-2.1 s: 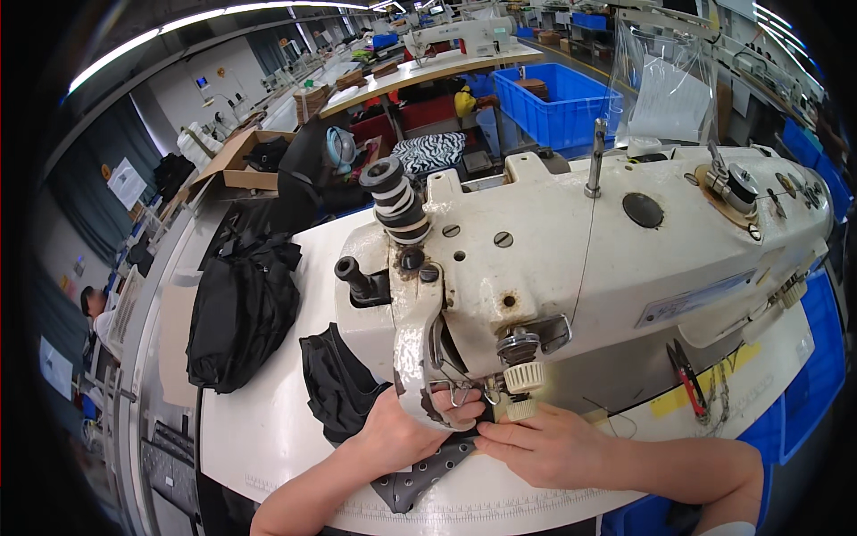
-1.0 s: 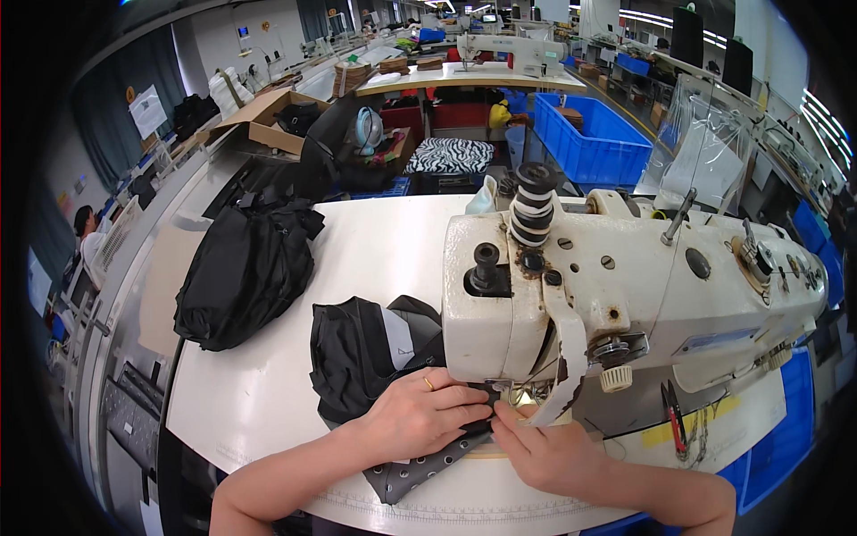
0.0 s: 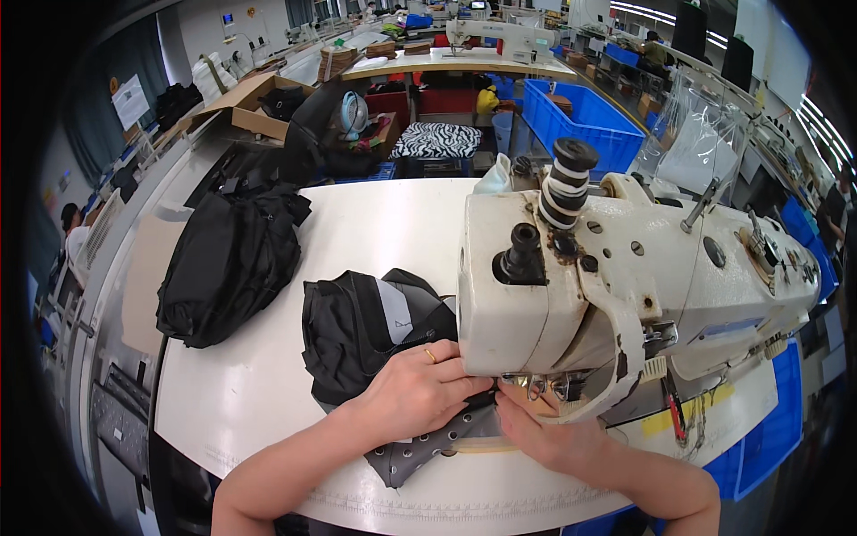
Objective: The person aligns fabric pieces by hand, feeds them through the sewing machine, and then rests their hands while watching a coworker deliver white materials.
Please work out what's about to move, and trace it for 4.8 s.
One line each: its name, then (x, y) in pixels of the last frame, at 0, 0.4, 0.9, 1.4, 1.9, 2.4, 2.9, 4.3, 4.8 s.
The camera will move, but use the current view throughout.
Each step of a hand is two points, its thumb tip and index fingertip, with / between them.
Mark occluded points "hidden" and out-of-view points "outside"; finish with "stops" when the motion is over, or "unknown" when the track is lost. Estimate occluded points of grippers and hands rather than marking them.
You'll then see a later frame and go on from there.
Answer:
black and gray fabric bag piece: (379, 359) (377, 358) (379, 358) (378, 355) (383, 336) (389, 333) (335, 412) (290, 527) (355, 535)
left hand: (459, 402)/(484, 385) (460, 394)/(486, 375) (462, 397)/(482, 381) (465, 385)/(480, 368) (463, 378)/(479, 361) (468, 386)/(484, 370) (416, 525)/(380, 505) (256, 501)/(245, 494) (297, 487)/(313, 464)
right hand: (515, 416)/(512, 402) (514, 411)/(509, 396) (510, 405)/(508, 390) (517, 405)/(509, 391) (521, 407)/(505, 388) (518, 405)/(507, 392) (423, 428)/(430, 359) outside/(312, 534) (409, 485)/(403, 467)

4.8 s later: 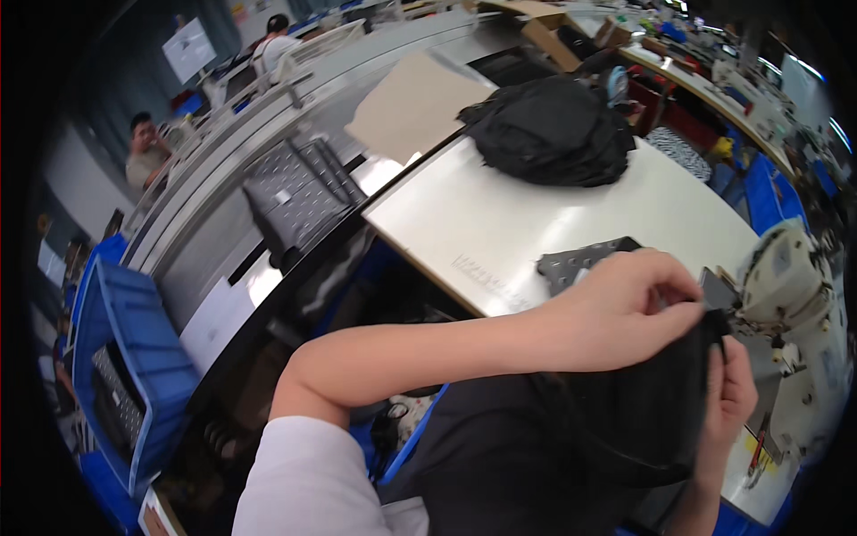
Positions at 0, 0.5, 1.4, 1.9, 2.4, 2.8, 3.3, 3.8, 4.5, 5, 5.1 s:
black and gray fabric bag piece: (636, 389) (625, 382) (605, 308) (517, 271) (615, 321) (593, 385) (575, 413) (611, 245) (653, 304) (651, 310) (652, 302)
left hand: (691, 311)/(694, 304) (680, 287)/(670, 329) (580, 426)/(596, 416) (649, 313)/(640, 291) (628, 349)/(626, 337) (602, 336)/(596, 323) (582, 393)/(543, 362) (693, 380)/(717, 342) (684, 357)/(695, 343) (663, 365)/(686, 354) (665, 352)/(688, 340)
right hand: (714, 350)/(709, 341) (730, 352)/(709, 363) (668, 286)/(660, 274) unknown

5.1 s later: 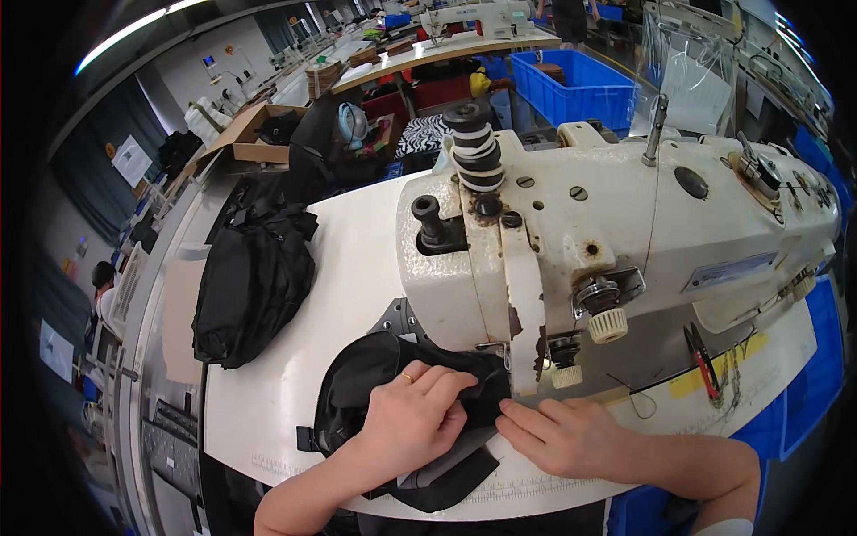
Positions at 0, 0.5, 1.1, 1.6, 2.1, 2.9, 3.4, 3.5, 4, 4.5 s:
black and gray fabric bag piece: (388, 389) (389, 395) (387, 402) (384, 394) (387, 386) (396, 372) (398, 364) (400, 364) (397, 355) (402, 344)
left hand: (457, 410)/(472, 381) (468, 419)/(483, 390) (469, 416)/(484, 389) (474, 389)/(494, 368) (477, 380)/(493, 363) (487, 376)/(501, 359) (484, 380)/(503, 358) (485, 381)/(504, 359) (481, 375)/(497, 358) (481, 364)/(497, 347)
right hand: (530, 439)/(517, 419) (530, 439)/(515, 421) (530, 439)/(517, 421) (523, 415)/(514, 401) (524, 413)/(514, 395) (522, 401)/(515, 389) (534, 394)/(528, 384) (540, 382)/(530, 367) (541, 386)/(520, 361) (539, 385)/(516, 366)

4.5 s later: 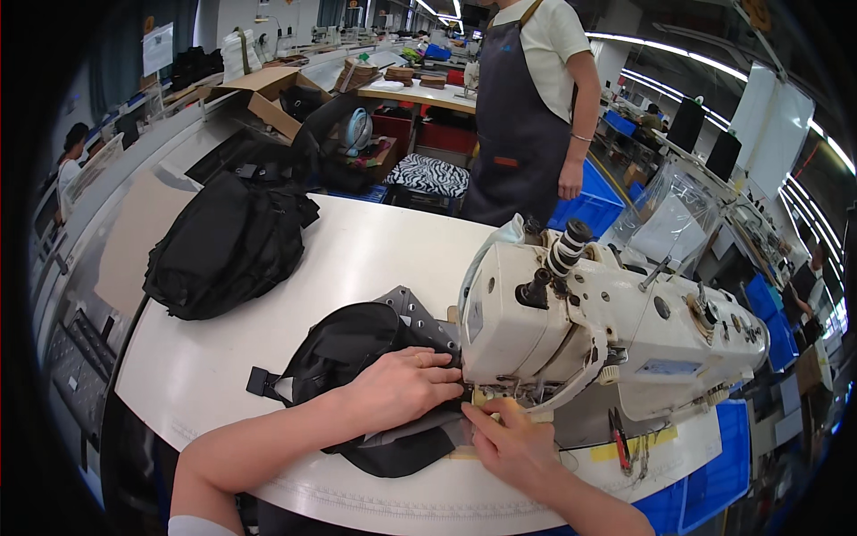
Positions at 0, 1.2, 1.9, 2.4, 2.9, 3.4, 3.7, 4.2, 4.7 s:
black and gray fabric bag piece: (368, 359) (307, 362) (300, 356) (299, 357) (303, 362) (297, 364) stops
left hand: (439, 398)/(455, 387) (382, 389)/(392, 374) (378, 389)/(385, 374) (377, 393)/(386, 378) (383, 400)/(390, 383) (384, 398)/(389, 382) (385, 400)/(388, 384) (383, 402)/(380, 386) (384, 406)/(382, 391)
right hand: (482, 428)/(468, 408) (492, 432)/(480, 426) (492, 434)/(481, 428) (490, 437)/(480, 430) (495, 435)/(483, 429) stops

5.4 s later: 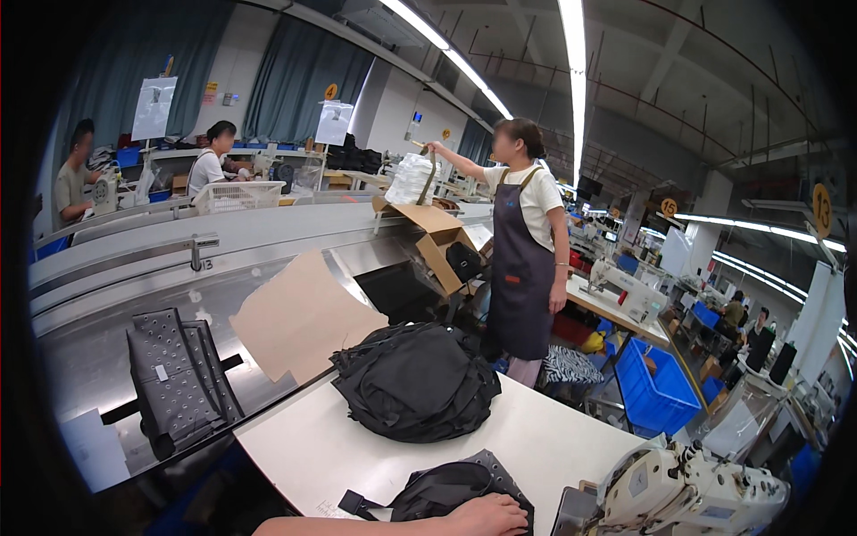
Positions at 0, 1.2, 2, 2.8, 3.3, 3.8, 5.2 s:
black and gray fabric bag piece: (455, 490) (455, 491) (451, 491) (456, 489) (452, 489) (451, 489) (482, 487)
left hand: (524, 534)/(524, 525) (525, 535)/(523, 526) (516, 534)/(521, 524) (520, 535)/(522, 526) (514, 532)/(519, 524) (514, 532)/(520, 524) (507, 527)/(516, 518)

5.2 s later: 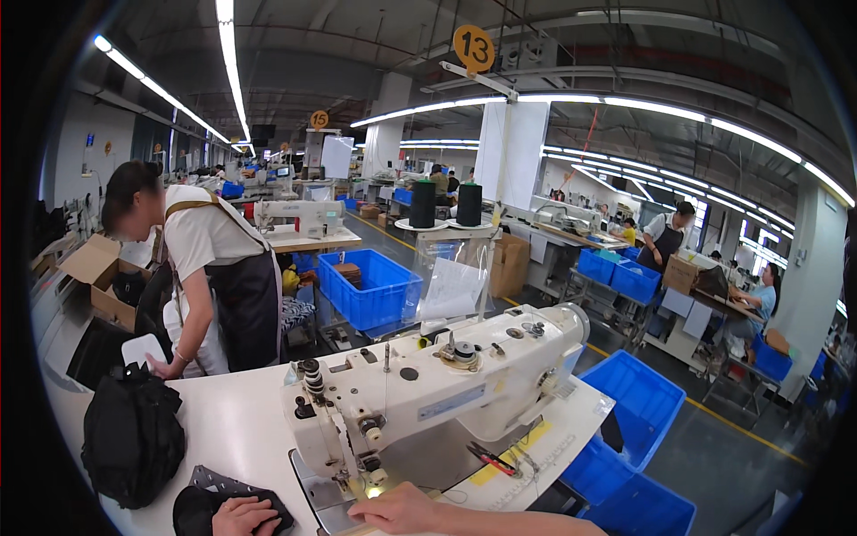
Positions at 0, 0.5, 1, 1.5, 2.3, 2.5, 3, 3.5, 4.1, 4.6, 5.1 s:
black and gray fabric bag piece: (221, 504) (220, 502) (294, 533) outside (415, 535) outside outside outside hidden hidden outside
left hand: (279, 524)/(275, 511) (248, 509)/(251, 503) outside outside outside outside outside outside outside outside outside
right hand: (365, 514)/(358, 513) (355, 521)/(341, 510) outside outside outside/(475, 507) outside/(419, 516) outside outside stops

